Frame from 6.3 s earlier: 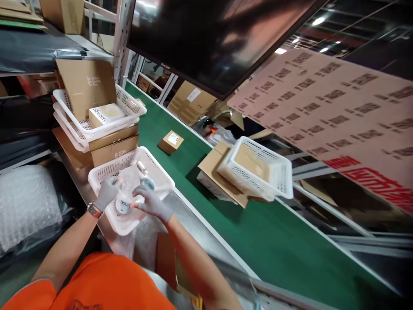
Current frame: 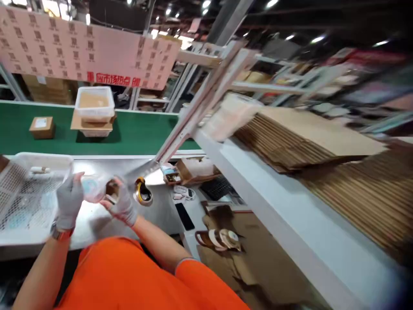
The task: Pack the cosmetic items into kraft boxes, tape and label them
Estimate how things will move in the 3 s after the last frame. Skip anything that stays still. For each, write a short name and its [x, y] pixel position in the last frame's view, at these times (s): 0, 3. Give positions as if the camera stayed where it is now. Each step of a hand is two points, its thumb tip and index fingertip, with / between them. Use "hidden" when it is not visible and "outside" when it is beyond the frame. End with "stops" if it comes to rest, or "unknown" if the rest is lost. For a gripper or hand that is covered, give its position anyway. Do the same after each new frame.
small kraft box: [112, 191] [111, 200]
clear bubble wrap pouch: [92, 188] [116, 207]
left hand: [82, 175]/[87, 176] [110, 196]/[107, 195]
right hand: [98, 204]/[110, 174] [120, 197]/[120, 195]

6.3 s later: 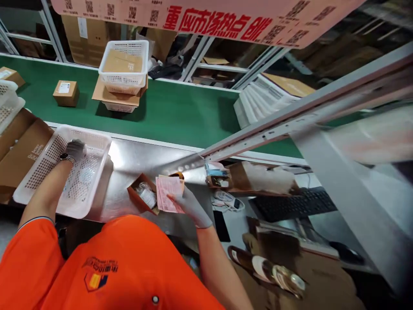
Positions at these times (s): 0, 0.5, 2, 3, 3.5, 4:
pink and white sachets: [171, 186] [173, 187] [172, 190] [142, 189] [145, 191] [145, 193]
small white tube: [96, 150] [115, 153] [140, 188] hidden hidden hidden

